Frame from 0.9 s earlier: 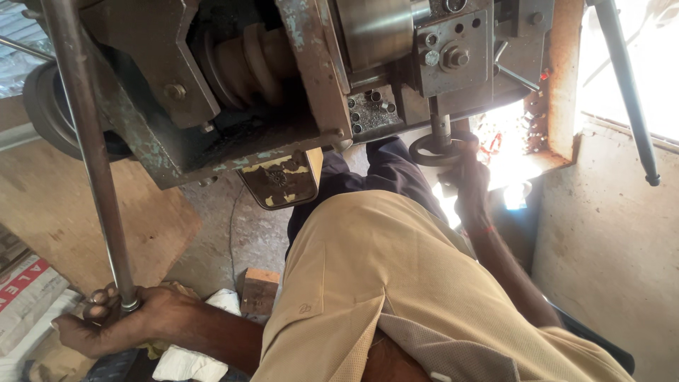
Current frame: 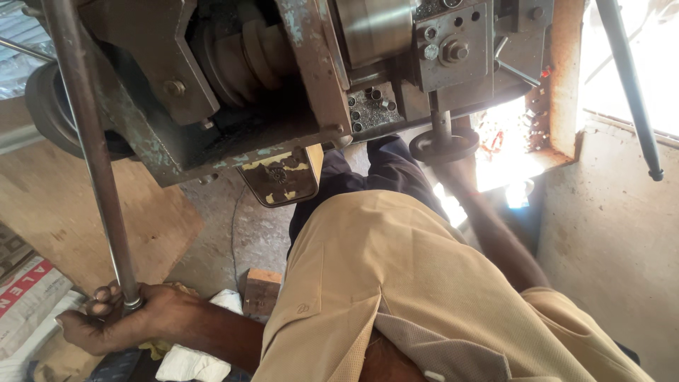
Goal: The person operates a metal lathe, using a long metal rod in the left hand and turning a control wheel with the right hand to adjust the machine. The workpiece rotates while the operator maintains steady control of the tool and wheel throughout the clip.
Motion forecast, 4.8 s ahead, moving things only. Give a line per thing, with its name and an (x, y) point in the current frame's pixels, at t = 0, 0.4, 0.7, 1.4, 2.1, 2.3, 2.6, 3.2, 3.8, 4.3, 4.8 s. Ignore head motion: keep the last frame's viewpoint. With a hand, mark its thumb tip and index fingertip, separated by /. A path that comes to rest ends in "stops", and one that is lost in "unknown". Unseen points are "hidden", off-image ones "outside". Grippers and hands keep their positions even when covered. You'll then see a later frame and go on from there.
right hand: (425, 138)/(428, 146) (416, 141)/(429, 111) (413, 149)/(425, 119) (480, 128)/(456, 127) (410, 141)/(410, 139) (448, 144)/(439, 141) (406, 151)/(416, 129) (432, 146)/(436, 145) (494, 123)/(455, 137) (408, 143)/(411, 151) (418, 153)/(435, 137)

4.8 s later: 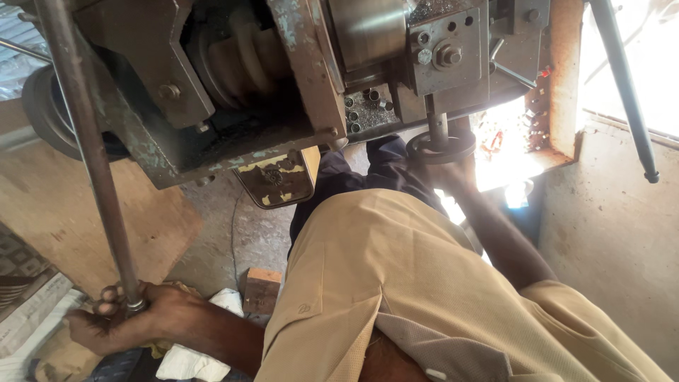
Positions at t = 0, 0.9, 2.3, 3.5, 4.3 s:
left hand: (75, 324)/(97, 314) (62, 329)/(91, 319) (76, 325)/(96, 315) (60, 329)/(92, 318) (60, 329)/(96, 320)
right hand: (416, 154)/(433, 138) (448, 138)/(432, 146) (404, 147)/(412, 117) (490, 126)/(453, 129) (442, 157)/(439, 140)

